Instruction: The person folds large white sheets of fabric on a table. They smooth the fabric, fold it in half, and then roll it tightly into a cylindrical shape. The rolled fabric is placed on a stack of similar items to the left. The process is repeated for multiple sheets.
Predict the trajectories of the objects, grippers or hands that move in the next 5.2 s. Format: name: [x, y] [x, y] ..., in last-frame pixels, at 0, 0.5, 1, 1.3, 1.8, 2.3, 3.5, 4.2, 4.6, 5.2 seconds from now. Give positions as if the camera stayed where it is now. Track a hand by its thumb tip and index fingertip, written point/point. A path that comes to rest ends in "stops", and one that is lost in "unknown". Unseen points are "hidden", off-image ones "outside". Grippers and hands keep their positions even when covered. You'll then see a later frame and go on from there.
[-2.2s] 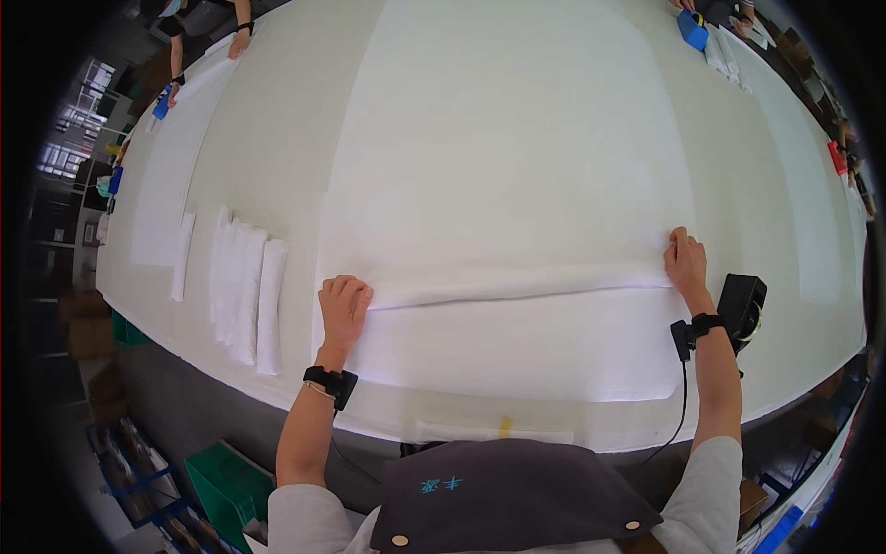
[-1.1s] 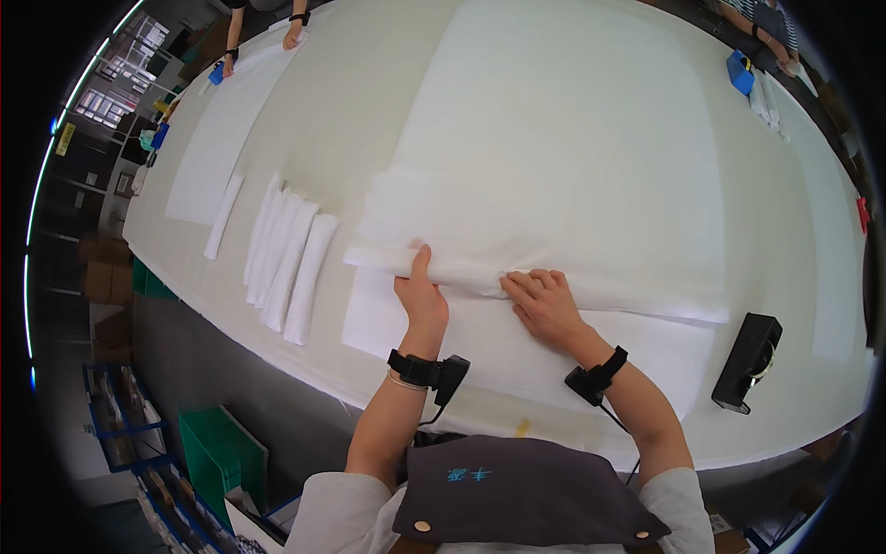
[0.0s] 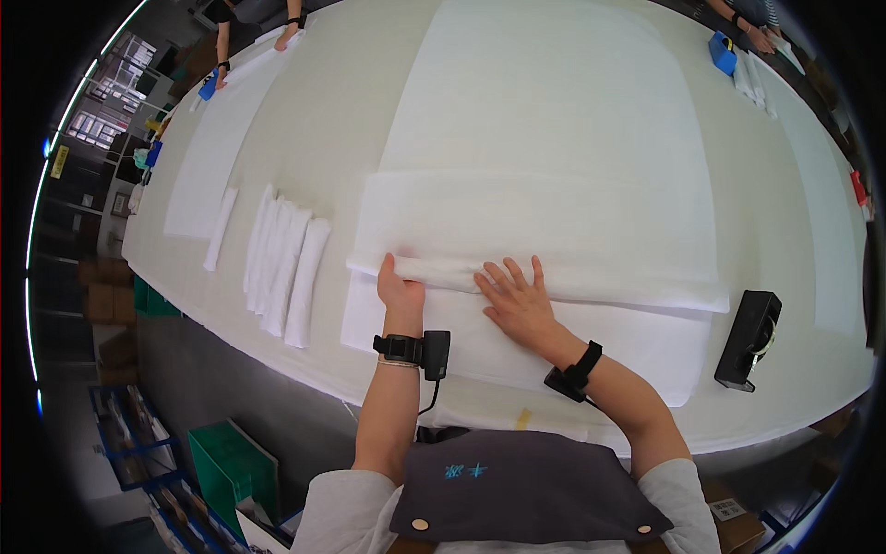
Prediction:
white fabric sheet: [537, 276] [593, 280] [593, 281] [585, 279] [587, 278] [593, 275] [561, 359] [565, 386] [568, 385] [526, 390]
left hand: [386, 253]/[393, 247] [567, 312]/[578, 275] [558, 315]/[571, 280] [568, 318]/[573, 278] [566, 318]/[575, 276] [569, 301]/[567, 260] [514, 376]/[540, 352] [504, 402]/[537, 379] [504, 399]/[538, 377] [519, 407]/[536, 386]
right hand: [488, 311]/[479, 276] [485, 324]/[484, 288] [539, 232]/[538, 208] [481, 169]/[486, 157] [536, 205]/[539, 199] [603, 226]/[603, 207] [616, 395]/[612, 391] [616, 392]/[614, 390] [594, 386]/[601, 383] [584, 412]/[576, 397]

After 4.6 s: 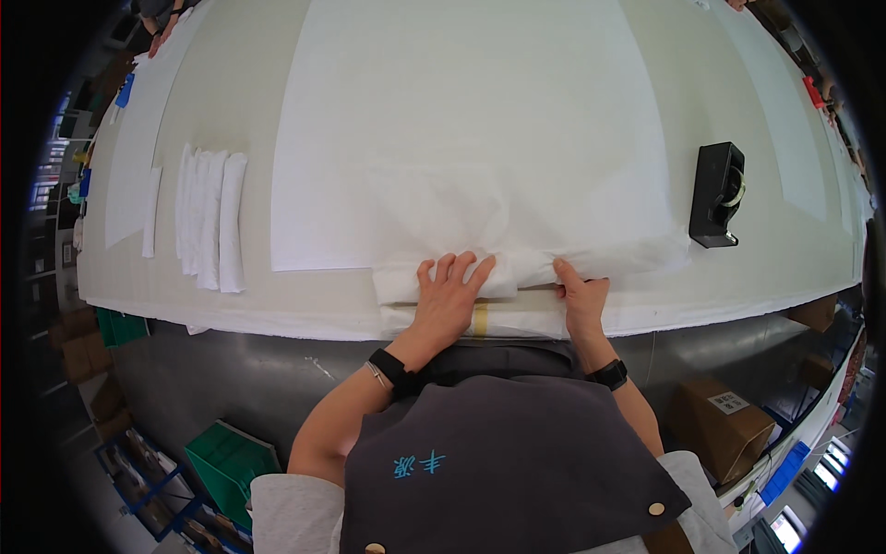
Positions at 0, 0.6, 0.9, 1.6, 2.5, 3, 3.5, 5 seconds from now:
white fabric sheet: [526, 265] [481, 278] [470, 271] [462, 264] [471, 199] [478, 206] [460, 200] [459, 183]
left hand: [459, 295]/[490, 260] [478, 301]/[490, 272] [426, 270]/[421, 232] [468, 302]/[501, 273] [480, 231]/[488, 184] [456, 242]/[467, 201] [444, 230]/[453, 193] [441, 184]/[434, 183]
right hand: [556, 261]/[564, 257] [553, 292]/[538, 273] [550, 291]/[517, 268] [529, 163]/[547, 163] [545, 183]/[553, 145] [495, 242]/[494, 194] [473, 218]/[463, 190] [474, 173]/[481, 170]

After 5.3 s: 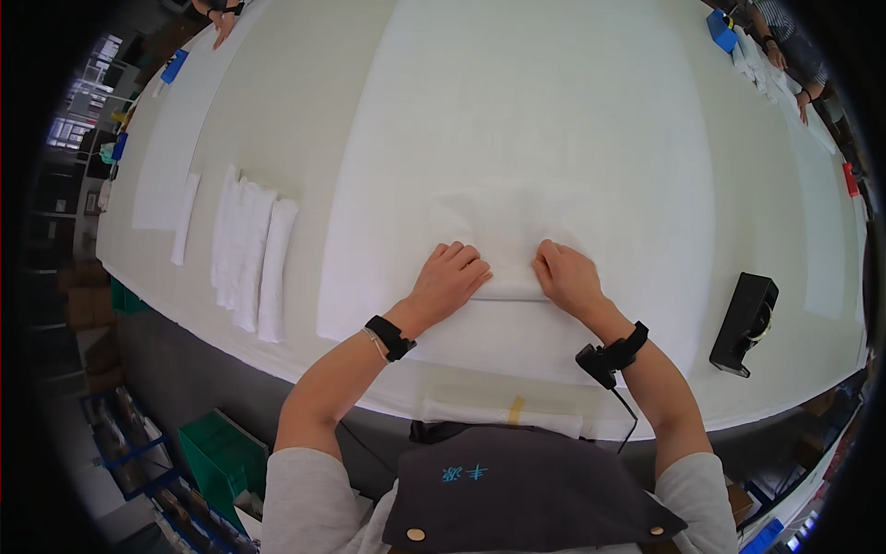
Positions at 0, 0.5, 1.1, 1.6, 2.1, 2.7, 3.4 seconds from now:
white fabric sheet: [512, 281] [515, 282] [520, 266] [520, 235] [522, 227] [526, 205] [539, 311]
left hand: [484, 279]/[483, 266] [484, 301]/[491, 268] [483, 254]/[478, 253] [481, 203]/[466, 212] [487, 230]/[479, 222] [508, 220]/[515, 192] [501, 334]/[504, 311]
right hand: [538, 263]/[545, 265] [537, 263]/[545, 263] [567, 247]/[577, 255] [568, 208]/[574, 208] [557, 215]/[561, 214] [554, 176]/[558, 173] [574, 326]/[562, 295]

